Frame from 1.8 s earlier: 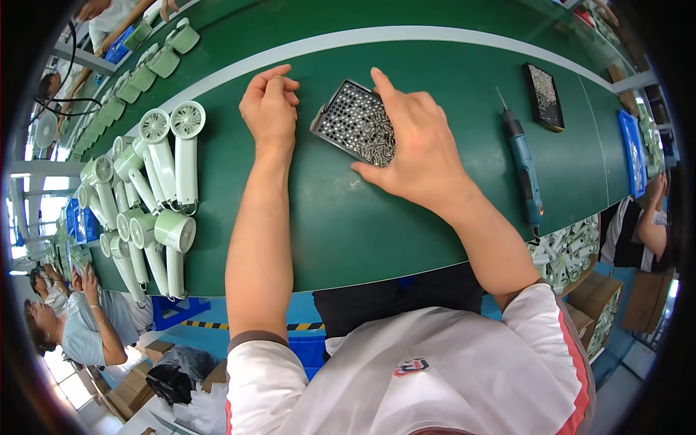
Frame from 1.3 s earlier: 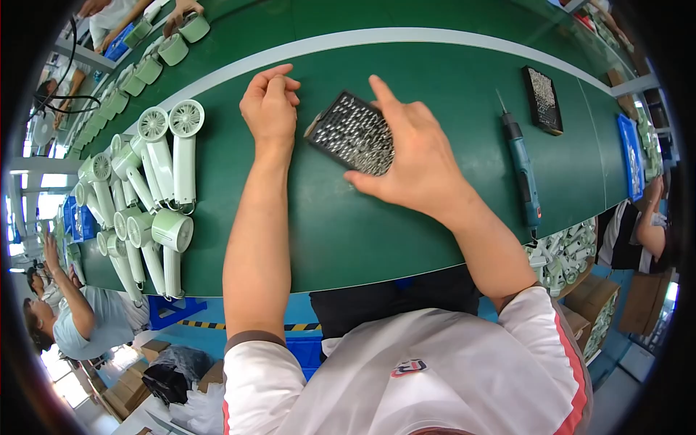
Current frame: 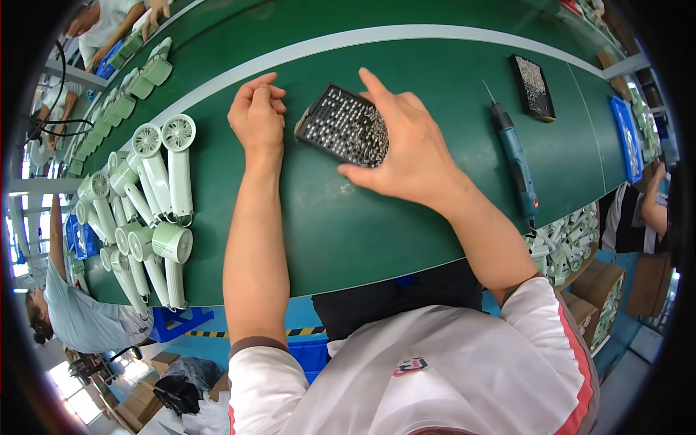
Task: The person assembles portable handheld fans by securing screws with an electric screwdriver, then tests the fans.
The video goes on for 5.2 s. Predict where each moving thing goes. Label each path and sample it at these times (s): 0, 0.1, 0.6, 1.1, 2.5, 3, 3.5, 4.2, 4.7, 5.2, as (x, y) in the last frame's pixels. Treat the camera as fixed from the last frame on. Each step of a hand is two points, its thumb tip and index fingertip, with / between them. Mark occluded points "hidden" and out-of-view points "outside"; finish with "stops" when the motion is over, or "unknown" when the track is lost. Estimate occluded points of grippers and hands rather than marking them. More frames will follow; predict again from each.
black tray of screws: (345, 127) (332, 140) (336, 135) (339, 133) (380, 127) (385, 142) (390, 145) (400, 145) stops
left hand: (266, 84)/(275, 76) (264, 85)/(273, 77) (263, 85)/(274, 76) (264, 86)/(275, 77) (330, 113)/(326, 115) (349, 135)/(331, 145) (359, 142)/(339, 159) (372, 148)/(355, 172) (374, 152)/(358, 179) (378, 153)/(363, 179)
right hand: (352, 170)/(362, 75) (349, 172)/(359, 75) (350, 173)/(356, 79) (351, 176)/(355, 80) (417, 133)/(385, 72) (389, 148)/(394, 79) (387, 133)/(391, 79) (401, 141)/(392, 83) (414, 137)/(400, 84) (404, 137)/(396, 83)

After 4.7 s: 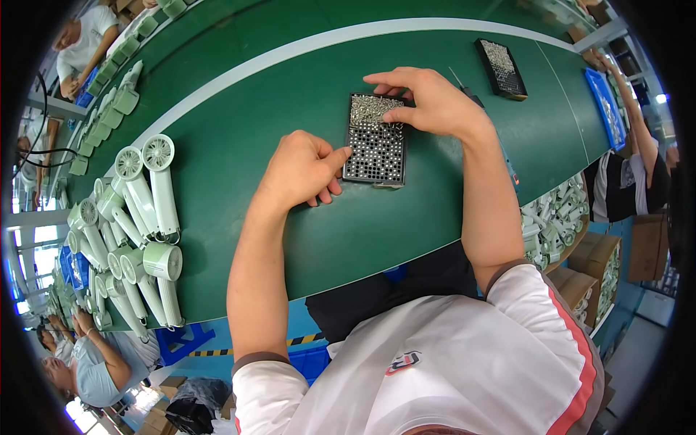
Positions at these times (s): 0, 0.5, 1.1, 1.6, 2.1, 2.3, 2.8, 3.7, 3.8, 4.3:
black tray of screws: (376, 139) (378, 139) (380, 137) (380, 137) (352, 144) (347, 143) (347, 143) (353, 140) (354, 140) (347, 134)
left hand: (348, 150)/(335, 179) (352, 151)/(340, 178) (357, 152)/(345, 177) (355, 151)/(345, 179) (330, 173)/(326, 193) (321, 173)/(318, 192) (323, 157)/(317, 181) (333, 146)/(323, 171) (330, 147)/(323, 172) (324, 144)/(323, 170)
right hand: (386, 131)/(367, 82) (376, 132)/(362, 81) (361, 118)/(354, 79) (369, 104)/(358, 79) (398, 77)/(398, 71) (386, 82)/(390, 76) (384, 87)/(396, 83) (373, 121)/(377, 110) (371, 116)/(373, 107) (350, 171)/(349, 166)

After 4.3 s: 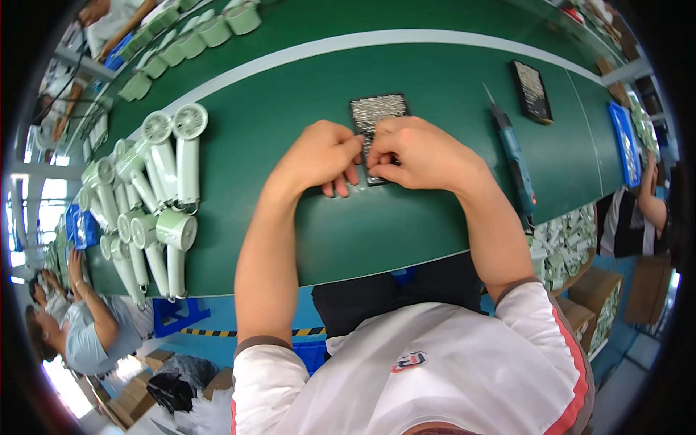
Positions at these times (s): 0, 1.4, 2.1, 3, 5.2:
black tray of screws: (382, 133) hidden (389, 139) (390, 139) (439, 106)
pale green handheld fan: (176, 248) (176, 248) (176, 248) (176, 248) (257, 257)
right hand: (380, 168)/(380, 163) (386, 165)/(385, 161) (391, 127)/(393, 120) (391, 118)/(402, 105) (336, 292)/(327, 238)

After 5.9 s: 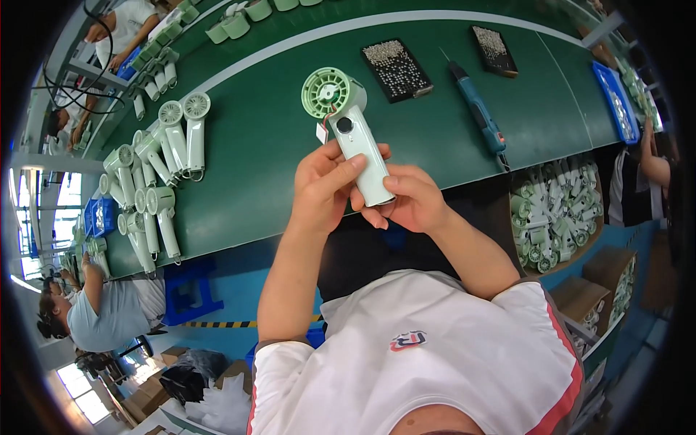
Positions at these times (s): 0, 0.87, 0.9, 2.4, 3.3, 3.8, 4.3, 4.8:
black tray of screws: (494, 51) (494, 51) (494, 51) (493, 50) (459, 47) stops
teal electric screwdriver: (477, 109) (477, 109) (477, 109) (477, 109) (477, 109) (477, 109) (496, 119) (500, 118)
pale green handheld fan: (350, 130) (340, 112) (338, 111) (331, 71) (334, 72) (330, 72) (338, 69) (337, 70)
left hand: (359, 155)/(366, 140) (347, 131)/(360, 124) (347, 131)/(359, 123) (337, 74)/(344, 78) (342, 78)/(347, 86) (342, 79)/(346, 86) (348, 78)/(352, 85) (348, 79)/(352, 84)
right hand: (391, 175)/(356, 186) (377, 180)/(379, 137) (378, 177)/(377, 139) (509, 78)/(497, 56) (492, 98)/(470, 83) (486, 114)/(490, 91) (519, 145)/(527, 118) (501, 104)/(510, 116)

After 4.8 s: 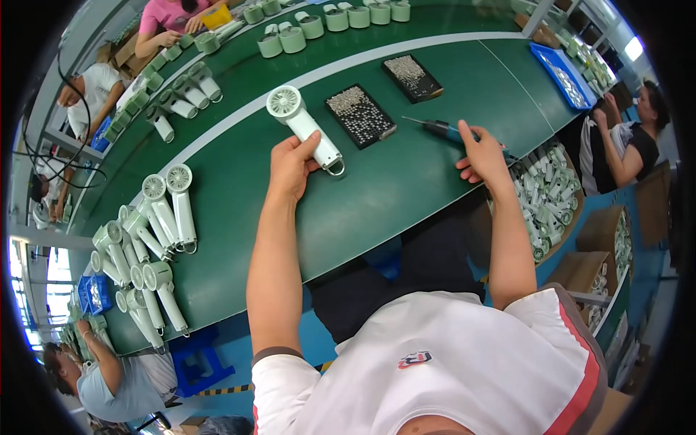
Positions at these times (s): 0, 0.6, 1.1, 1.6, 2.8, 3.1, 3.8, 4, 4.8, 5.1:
teal electric screwdriver: (461, 136) (517, 144) (562, 120) (428, 19) (382, 61) (373, 62) (377, 54) (381, 49) (360, 67) (359, 67)
left hand: (316, 133)/(319, 137) (328, 127)/(332, 129) (321, 129)/(325, 133) (319, 127)/(323, 136) (329, 129)/(330, 135) stops
right hand: (459, 124)/(469, 130) (516, 135)/(527, 125) (573, 111)/(553, 92) outside (365, 37)/(364, 43) (349, 42)/(353, 48) (349, 46)/(352, 47) (354, 41)/(355, 44) (358, 78)/(329, 59) (351, 89)/(328, 67)

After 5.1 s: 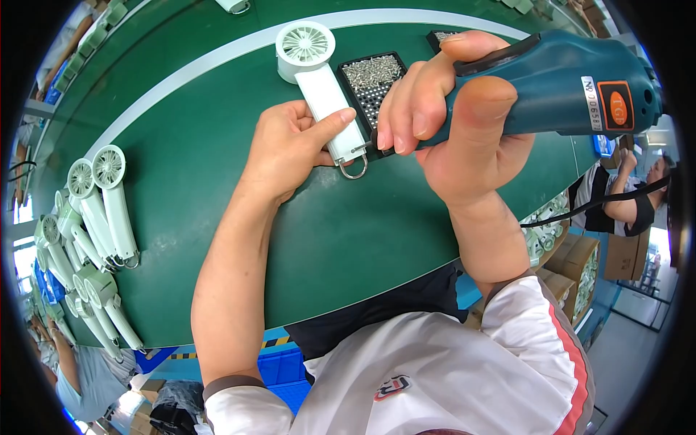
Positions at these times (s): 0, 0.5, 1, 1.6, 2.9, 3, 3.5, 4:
teal electric screwdriver: (535, 87) (503, 92) (543, 113) (520, 119) hidden hidden (520, 132) (520, 132)
pale green handheld fan: (322, 95) (322, 95) (321, 92) (328, 82) (344, 200) (365, 201) (365, 212) (277, 203)
left hand: (352, 109)/(344, 119) (354, 111)/(346, 121) (345, 112)/(338, 121) (353, 122)/(323, 112) (366, 239)/(334, 237) (356, 241)/(331, 231) (341, 151)/(346, 125) (275, 155)/(285, 117)
right hand: (489, 123)/(424, 26) (441, 110)/(414, 61) (373, 108)/(380, 100) (507, 122)/(513, 131) (358, 175)/(308, 122) (370, 178)/(314, 131) (361, 203)/(296, 198) (313, 189)/(320, 146)

